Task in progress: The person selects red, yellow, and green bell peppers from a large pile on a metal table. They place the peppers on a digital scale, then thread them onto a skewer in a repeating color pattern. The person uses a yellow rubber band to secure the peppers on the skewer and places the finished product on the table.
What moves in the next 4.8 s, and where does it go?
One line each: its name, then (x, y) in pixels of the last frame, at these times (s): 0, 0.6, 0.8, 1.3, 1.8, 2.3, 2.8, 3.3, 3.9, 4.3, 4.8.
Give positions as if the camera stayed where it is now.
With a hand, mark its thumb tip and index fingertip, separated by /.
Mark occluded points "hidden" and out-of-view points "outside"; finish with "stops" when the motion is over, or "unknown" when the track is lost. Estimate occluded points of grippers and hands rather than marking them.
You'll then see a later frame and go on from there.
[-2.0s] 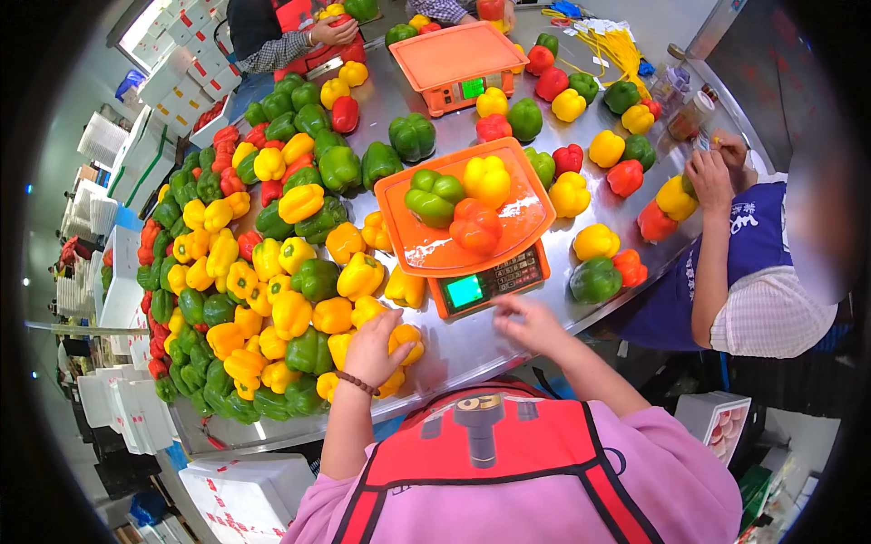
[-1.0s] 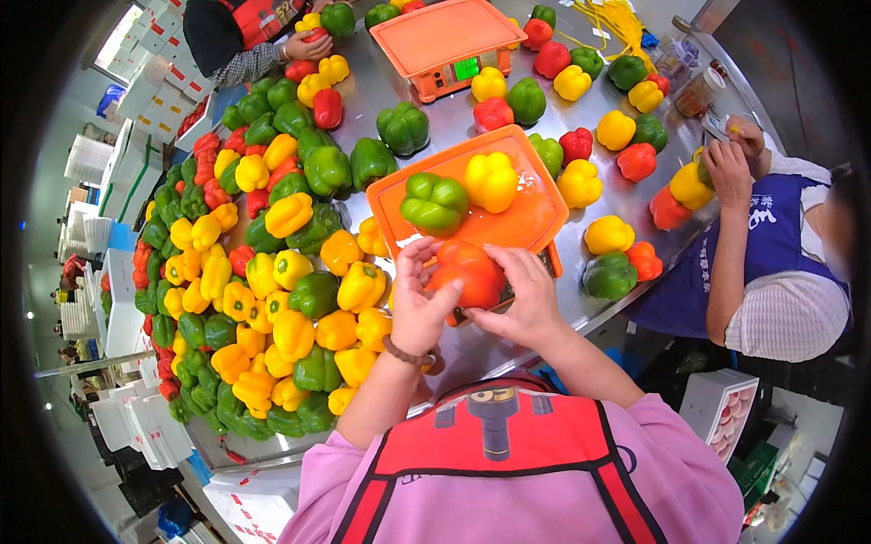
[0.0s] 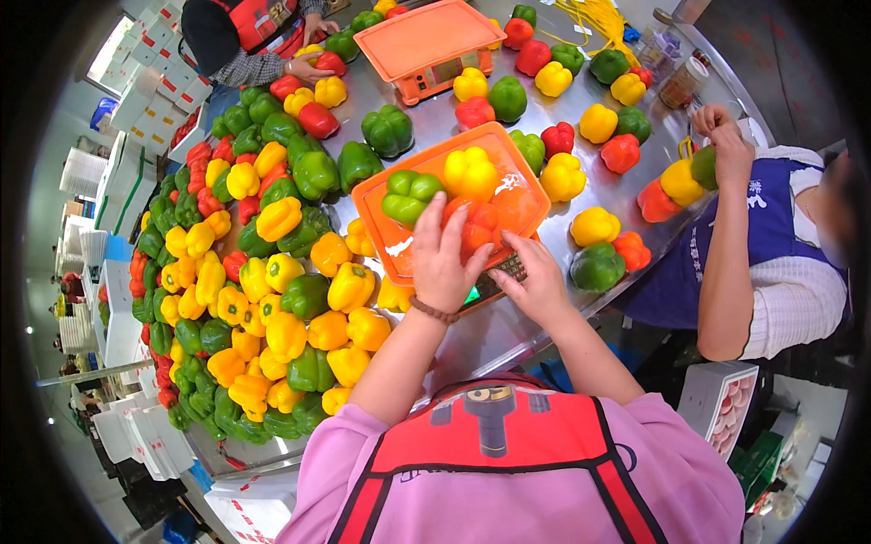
left hand: (486, 246)/(462, 209) (363, 323)/(329, 309) (365, 338)/(332, 325) (393, 361)/(361, 349) (412, 376)/(383, 358) (389, 351)/(357, 330) (375, 348)/(346, 327) (399, 321)/(355, 294) (442, 263)/(392, 230) (420, 237)/(375, 213) (317, 316)/(281, 312)
right hand: (498, 272)/(508, 236) (503, 372)/(497, 351) (502, 378)/(493, 357) (508, 365)/(497, 344) (507, 358)/(497, 336) (517, 341)/(516, 312) (546, 308)/(547, 277) (525, 253)/(525, 216) (558, 193)/(556, 171) (577, 79)/(581, 70) (594, 55)/(591, 52)

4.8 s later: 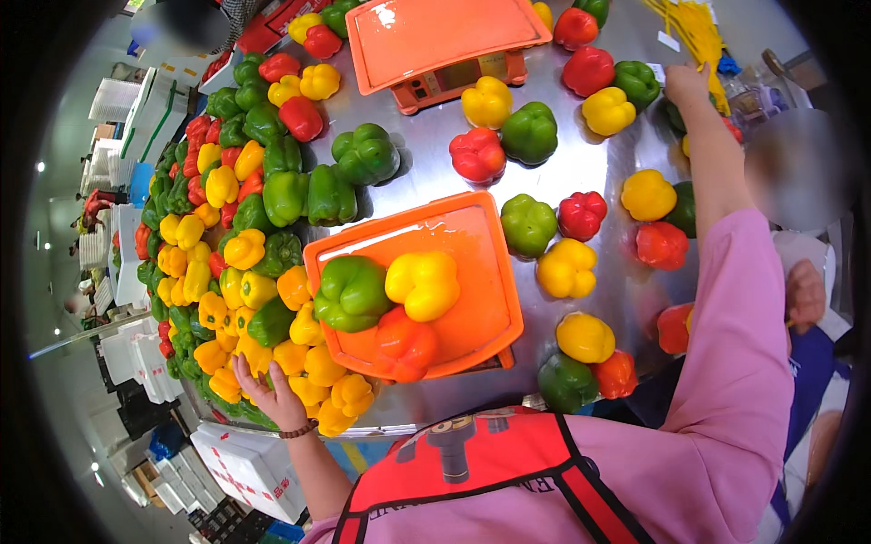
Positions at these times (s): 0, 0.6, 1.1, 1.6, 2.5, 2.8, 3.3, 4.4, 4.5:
yellow mesh bag with white tag: hidden hidden hidden hidden hidden hidden (686, 25) (251, 403) (314, 435)
left hand: (270, 365)/(241, 354) (276, 342)/(246, 330) (272, 357)/(241, 343) (273, 374)/(243, 365) (289, 352)/(259, 342) (293, 351)/(263, 342) (292, 343)/(260, 330) (293, 428)/(317, 421) (336, 456)/(354, 451)
right hand: (676, 82)/(673, 76) (670, 69)/(669, 65) (701, 68)/(699, 62) (666, 101)/(665, 94) (659, 94)/(662, 94) (659, 90)/(662, 90) (682, 44)/(696, 32) (395, 467)/(393, 452) (360, 476)/(361, 455)

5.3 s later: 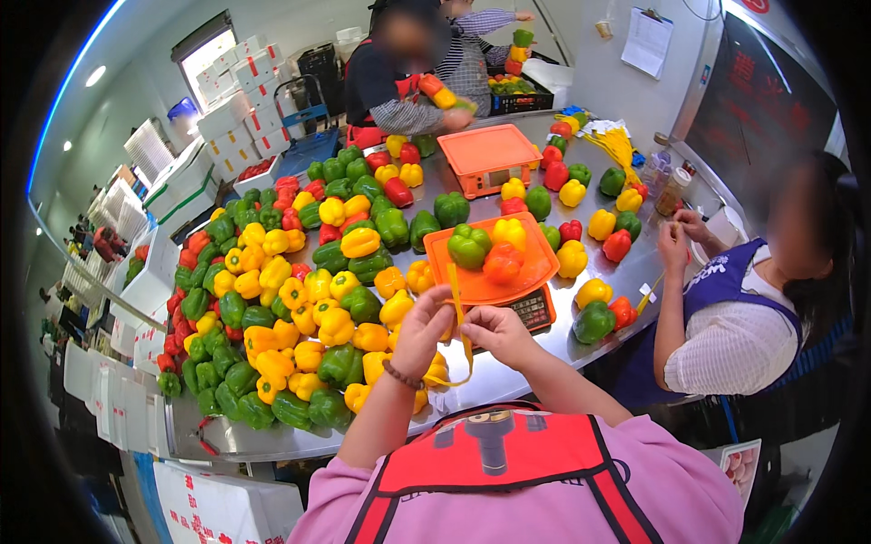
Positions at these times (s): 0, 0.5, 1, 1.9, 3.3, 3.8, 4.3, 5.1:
yellow mesh bag with white tag: (460, 321) (475, 327) (476, 333) (451, 338) (467, 329) (488, 330) (498, 313) (525, 349)
left hand: (449, 307)/(452, 289) (476, 315)/(469, 310) (447, 313)/(448, 311) (410, 327)/(417, 328) (432, 315)/(443, 321) (464, 320)/(482, 325) (478, 303)/(484, 305) (528, 352)/(530, 356)
right hand: (464, 326)/(460, 329) (495, 300)/(492, 293) (496, 299)/(490, 305) (492, 298)/(477, 316) (496, 328)/(490, 327) (511, 319)/(505, 322) (520, 298)/(513, 297) (533, 342)/(526, 344)

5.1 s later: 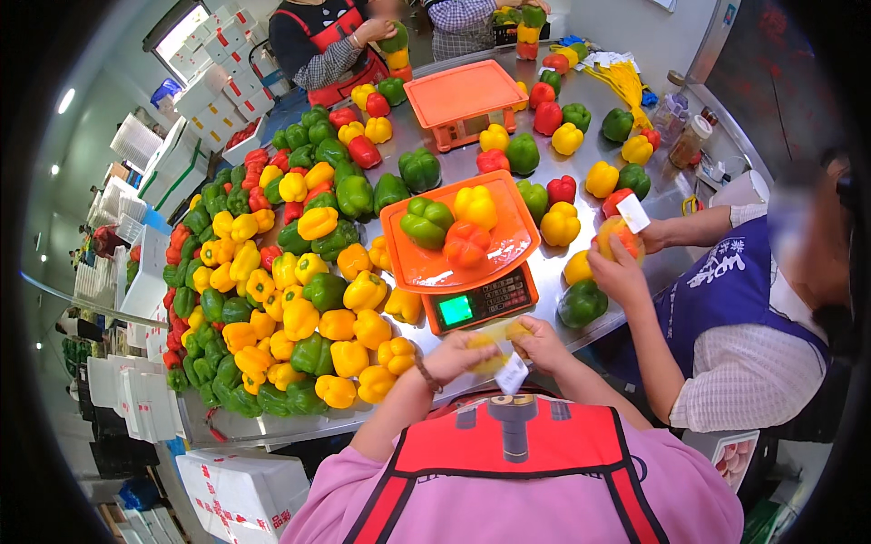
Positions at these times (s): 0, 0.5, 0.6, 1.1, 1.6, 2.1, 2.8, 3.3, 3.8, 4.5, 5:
red-orange bell pepper: (467, 245) (467, 245) (467, 245) (467, 245) (467, 260) (480, 182) (485, 182) (484, 162) (404, 181) (379, 196) (406, 251)
yellow bell pepper: (475, 207) (475, 207) (475, 207) (475, 207) (475, 207) (475, 207) (481, 220) (472, 202) (423, 216) (419, 221) (440, 235)
green bell pepper: (426, 223) (426, 223) (426, 223) (426, 223) (426, 223) (426, 223) (426, 223) (426, 223) (426, 223) (443, 232) (452, 233)
yellow mesh bag with white tag: (495, 344) (478, 266) (478, 249) (481, 257) (468, 259) (476, 191) (484, 204) (479, 185) (419, 206) (413, 218) (431, 241)
left hand: (496, 351)/(500, 353) (456, 251)/(463, 246) (454, 228)/(459, 224) (457, 239)/(458, 235) (439, 247)/(452, 244) (452, 158)/(463, 164) (456, 188)/(457, 188) (448, 167)/(448, 167) (388, 188)/(389, 183) (403, 227)/(407, 218) (398, 218)/(412, 213)
right hand: (505, 335)/(499, 334) (502, 245)/(498, 246) (498, 224)/(493, 227) (498, 231)/(491, 232) (481, 235)/(479, 238) (498, 160)/(489, 162) (500, 185)/(493, 183) (495, 157)/(484, 156) (430, 166)/(423, 170) (452, 202)/(447, 209) (458, 202)/(446, 213)

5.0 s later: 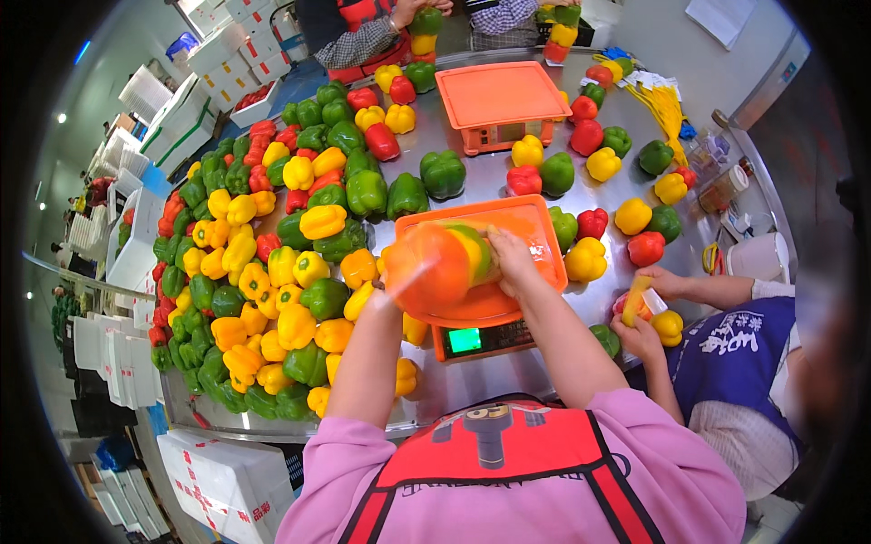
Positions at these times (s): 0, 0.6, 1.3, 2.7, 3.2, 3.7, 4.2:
red-orange bell pepper: (426, 269) hidden hidden hidden (453, 447) hidden hidden
yellow bell pepper: (464, 256) (403, 459) hidden hidden (436, 446) hidden hidden
green bell pepper: (478, 256) (454, 505) (474, 479) (463, 425) (447, 428) (412, 485) (371, 543)
yellow mesh bag with white tag: (453, 260) (434, 351) (468, 431) (451, 382) (440, 379) (493, 444) (418, 512)
left hand: (421, 229)/(436, 224) (388, 340)/(394, 325) (463, 459)/(505, 380) (468, 382)/(487, 375) (447, 353)/(468, 368) (498, 458)/(492, 454) (398, 495)/(376, 498)
right hand: (490, 223)/(475, 233) (515, 366)/(510, 344) (464, 447)/(467, 424) (451, 423)/(479, 333) (445, 427)/(472, 354) (488, 449)/(469, 358) (477, 521)/(440, 468)

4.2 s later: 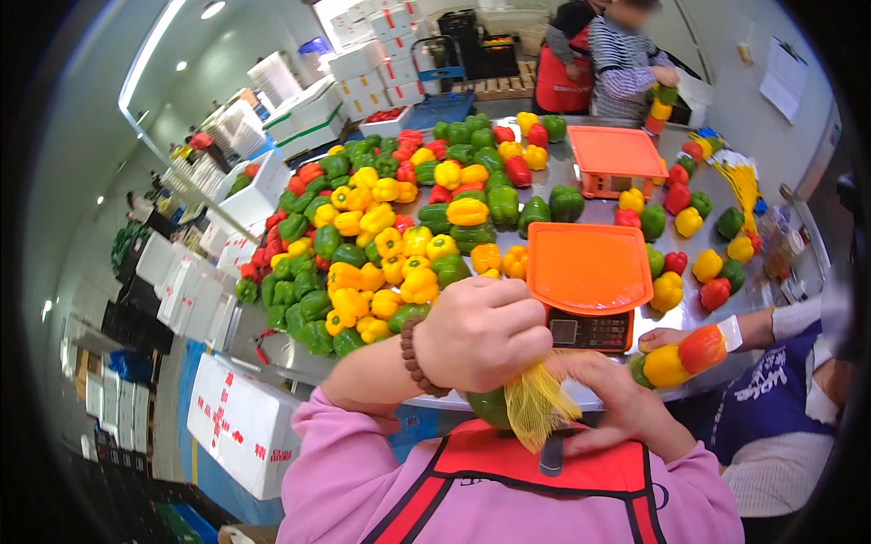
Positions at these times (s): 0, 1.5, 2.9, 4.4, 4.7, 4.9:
green bell pepper: (491, 407) (513, 310) (560, 328) (544, 335) (541, 331) (537, 322)
yellow mesh bag with white tag: (531, 401) (513, 294) (556, 326) (542, 337) (539, 333) (536, 327)
left hand: (537, 351)/(521, 346) (525, 246)/(497, 257) (554, 325)/(531, 338) (530, 325)/(546, 319) (535, 310)/(543, 302) (528, 302)/(531, 293)
right hand: (563, 451)/(555, 368) (560, 308)/(547, 287) (539, 344)/(529, 353) (544, 304)/(543, 312) (546, 298)/(542, 302) (539, 306)/(544, 299)

